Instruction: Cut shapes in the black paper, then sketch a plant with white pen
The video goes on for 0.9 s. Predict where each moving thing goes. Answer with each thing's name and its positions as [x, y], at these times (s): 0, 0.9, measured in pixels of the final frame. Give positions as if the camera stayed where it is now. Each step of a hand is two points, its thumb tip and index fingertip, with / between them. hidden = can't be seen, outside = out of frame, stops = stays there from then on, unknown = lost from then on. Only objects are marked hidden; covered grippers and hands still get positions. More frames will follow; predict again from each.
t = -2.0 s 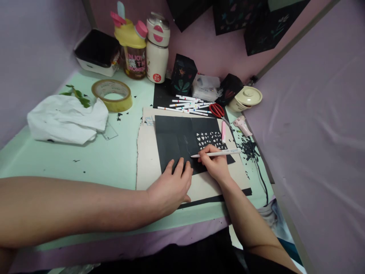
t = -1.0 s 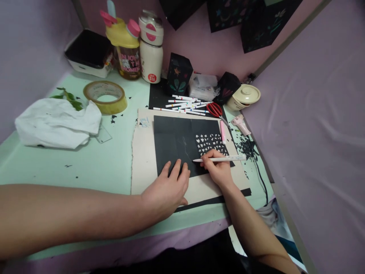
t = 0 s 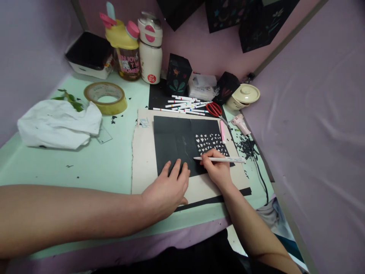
white pen: [219, 159] [245, 159]
right hand: [203, 156]/[203, 163] [229, 147]/[225, 143]

